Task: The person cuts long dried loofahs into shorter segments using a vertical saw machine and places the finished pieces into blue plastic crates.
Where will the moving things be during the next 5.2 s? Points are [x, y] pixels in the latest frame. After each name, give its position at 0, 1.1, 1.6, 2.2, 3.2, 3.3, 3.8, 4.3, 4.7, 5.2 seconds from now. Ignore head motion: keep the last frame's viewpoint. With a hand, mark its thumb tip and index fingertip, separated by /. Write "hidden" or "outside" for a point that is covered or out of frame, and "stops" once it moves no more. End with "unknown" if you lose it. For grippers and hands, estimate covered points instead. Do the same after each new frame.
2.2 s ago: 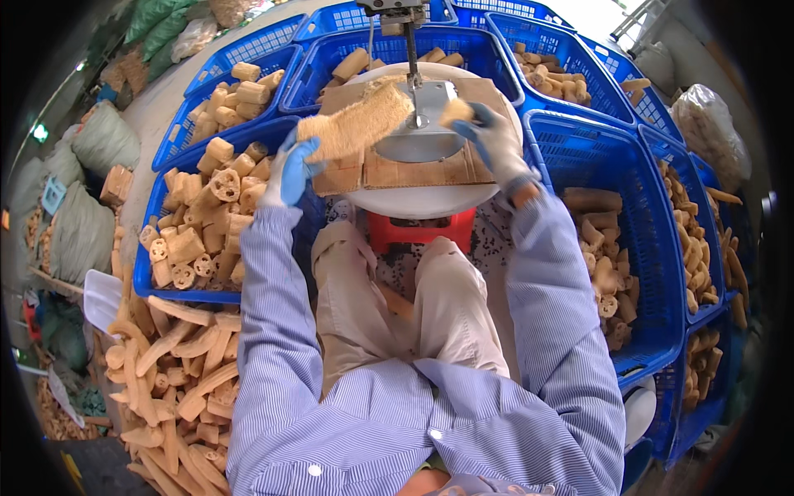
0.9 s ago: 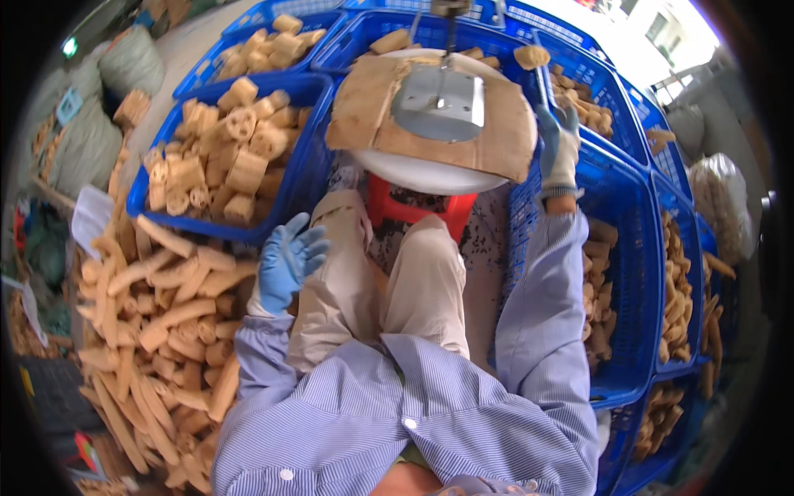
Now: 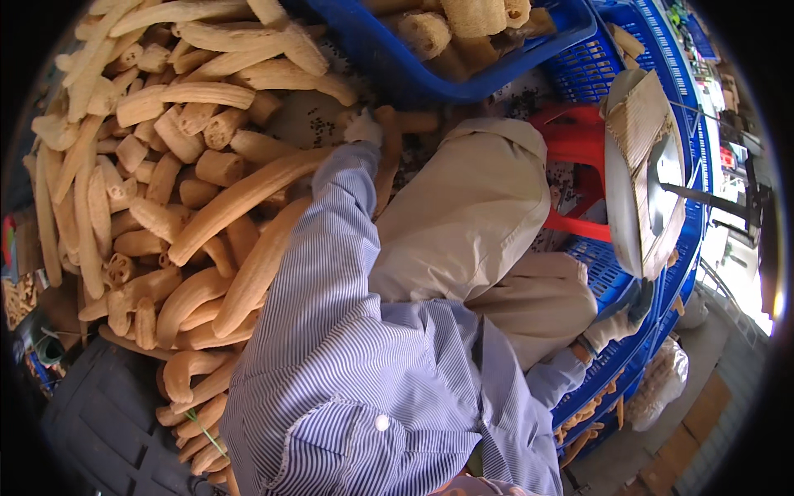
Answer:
long straight pale loofah: [413, 122] [551, 168] [656, 227] [665, 220] [663, 233] [660, 240] [651, 171] [651, 153] [653, 139] [653, 130]
round loofah stub with open holes: hidden hidden hidden hidden [652, 168] [627, 213] [609, 124] [608, 104] [613, 94] [618, 91]
left hand: [380, 124]/[363, 109] [460, 219]/[475, 204] [636, 203]/[649, 166] [656, 170]/[656, 163] [676, 161]/[675, 145] [659, 221]/[668, 186] [639, 142]/[652, 115] [646, 117]/[646, 94] [651, 96]/[639, 84] [660, 92]/[640, 80]
right hand: [635, 290]/[649, 285] [586, 261]/[608, 217] [643, 246]/[671, 218] [657, 225]/[675, 205] [653, 231]/[676, 212] [646, 237]/[678, 220] [645, 215]/[667, 203] [652, 197]/[669, 189] [659, 189]/[669, 187] [666, 183]/[669, 181]

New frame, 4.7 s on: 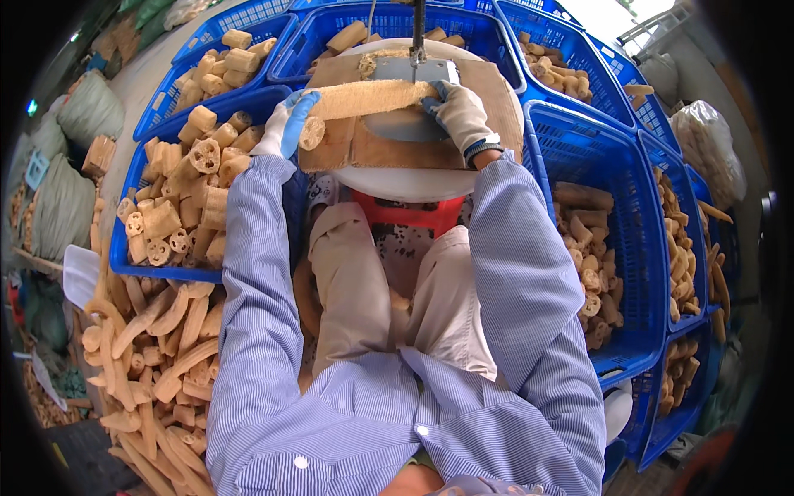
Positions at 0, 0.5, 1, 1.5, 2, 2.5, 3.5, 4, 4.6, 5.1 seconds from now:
long straight pale loofah: [368, 98] [360, 95] [427, 124] [581, 176] hidden hidden hidden hidden hidden hidden
round loofah stub with open holes: [311, 133] [308, 128] [384, 209] hidden hidden hidden hidden hidden hidden hidden
round pale loofah stub: hidden [427, 81] [488, 211] [564, 278] [593, 287] hidden hidden hidden hidden hidden
long curved brownish loofah: [304, 298] [304, 298] hidden hidden hidden [306, 298] [334, 238] [460, 165] [436, 128] [429, 108]
left hand: [317, 94]/[317, 95] [310, 86]/[312, 93] [377, 170]/[390, 157] [530, 177]/[528, 169] [474, 179]/[488, 173] [303, 305]/[284, 303] [269, 284]/[291, 282] [367, 194]/[354, 151] [370, 117]/[364, 96] [396, 116]/[368, 81]
right hand: [427, 104]/[435, 86] [428, 89]/[435, 80] [497, 227]/[483, 192] [568, 292]/[564, 270] [598, 302]/[596, 286] [578, 287]/[581, 280] [437, 254]/[440, 193] [483, 167]/[489, 148] [444, 165]/[471, 122] [441, 135]/[441, 86]

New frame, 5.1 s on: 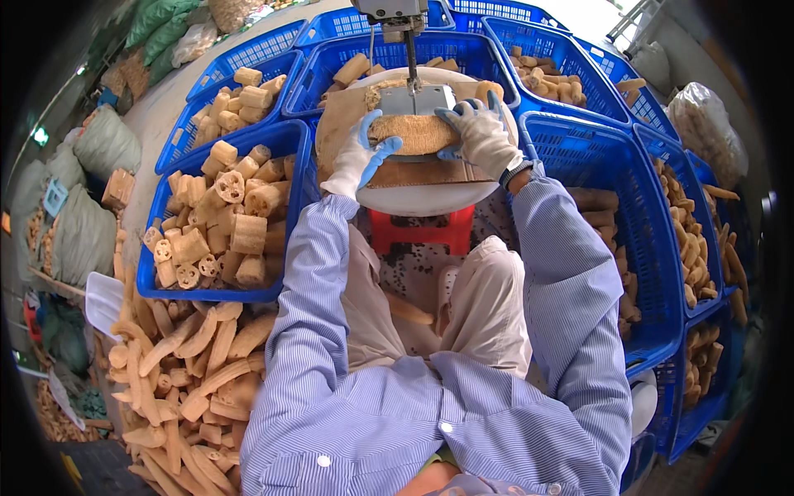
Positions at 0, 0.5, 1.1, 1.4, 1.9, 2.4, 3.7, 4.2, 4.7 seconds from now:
long curved brownish loofah: [432, 131] [426, 122] [424, 115] [428, 110] [456, 112] [647, 248] [379, 129] [379, 121] [366, 126]
ragged brownish loofah piece: hidden hidden hidden hidden [378, 121] [672, 229] hidden hidden hidden
left hand: [403, 141]/[376, 112] [399, 128]/[380, 107] [391, 102]/[379, 104] [389, 96]/[378, 102] [369, 120]/[354, 117] [608, 227]/[600, 187] [354, 105]/[340, 94] [353, 89]/[340, 90] [333, 112]/[324, 109]
right hand: [445, 156]/[440, 111] [442, 141]/[440, 101] [430, 127]/[439, 98] [434, 119]/[444, 97] [455, 133]/[456, 95] [605, 260]/[633, 229] [427, 137]/[431, 130] [429, 124]/[429, 120] [457, 123]/[455, 120]

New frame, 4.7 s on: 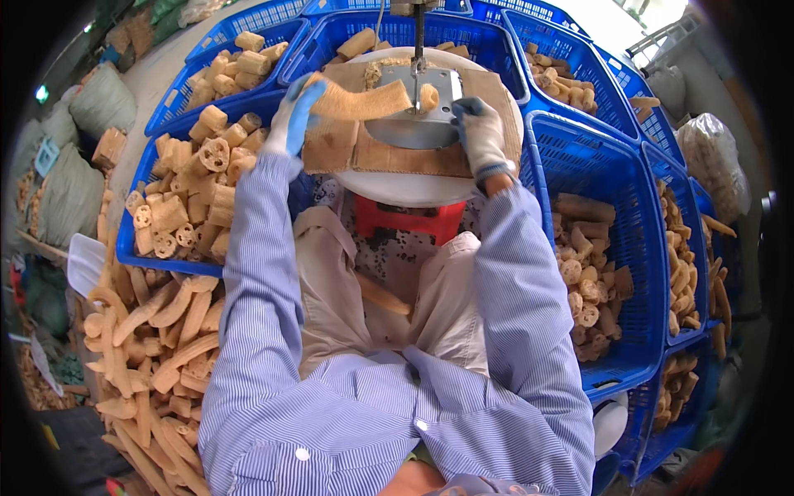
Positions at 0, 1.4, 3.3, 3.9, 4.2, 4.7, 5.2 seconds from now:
long tapered loofah: [383, 298] [383, 298] [391, 241] [457, 146] [469, 133] [473, 116] [470, 106]
left hand: [322, 84]/[315, 81] [434, 290]/[434, 262] [274, 190]/[278, 173] [377, 144]/[377, 137] [394, 125]/[393, 121] [404, 110]/[400, 94] [403, 92]/[396, 84]
right hand: [456, 110]/[454, 106] [429, 65]/[432, 56] [484, 282]/[485, 271] [535, 135]/[552, 107] [440, 153]/[440, 110] [437, 119]/[443, 89] [442, 104]/[448, 82]

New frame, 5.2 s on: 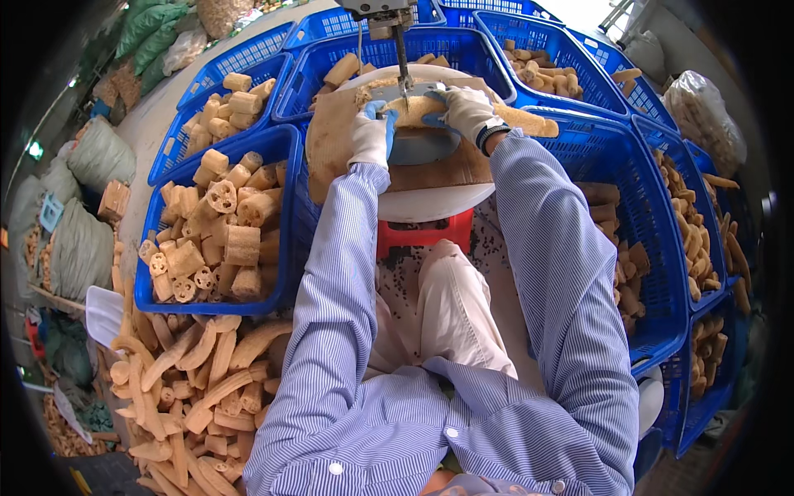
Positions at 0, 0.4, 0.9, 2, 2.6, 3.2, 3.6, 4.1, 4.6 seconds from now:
long tapered loofah: [465, 115] [478, 114] [498, 147] [417, 138] [425, 114] [449, 126] [432, 155] [402, 144] [399, 139]
small tapered loofah tip: hidden [382, 103] [690, 274] hidden hidden hidden hidden hidden hidden
cylindrical loofah segment: hidden hidden hidden hidden hidden [399, 170] [391, 211] [337, 227] [364, 191]
left hand: [399, 111]/[392, 104] [376, 110]/[364, 101] [579, 264]/[597, 221] [372, 145]/[365, 126] [361, 109]/[364, 99] [389, 119]/[390, 123] [396, 175]/[392, 142] [332, 194]/[326, 154] [372, 149]/[369, 132]
right hand: [438, 118]/[441, 95] [433, 119]/[431, 93] [460, 161]/[452, 121] [442, 151]/[436, 115] [439, 126]/[440, 96] [455, 148]/[444, 105] [462, 163]/[460, 125] [433, 142]/[438, 128] [428, 135]/[436, 122]

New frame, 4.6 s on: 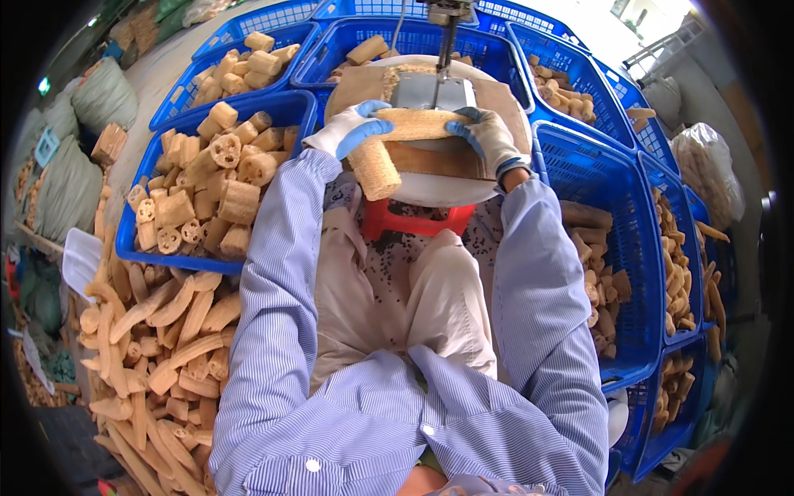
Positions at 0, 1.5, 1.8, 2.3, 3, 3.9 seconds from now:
long tapered loofah: [418, 124] [526, 178] [553, 240] [649, 120] hidden hidden
cylindrical loofah segment: [373, 167] [503, 244] [538, 284] [625, 143] hidden hidden
left hand: [391, 128]/[389, 112] [504, 197]/[493, 160] [528, 251]/[529, 209] [483, 207]/[478, 184] [297, 306]/[287, 296] [285, 350]/[256, 329]
right hand: [445, 126]/[454, 116] [574, 282]/[576, 260] [564, 294]/[599, 259] [644, 159]/[671, 150] [531, 255]/[543, 242] [465, 271]/[485, 229]

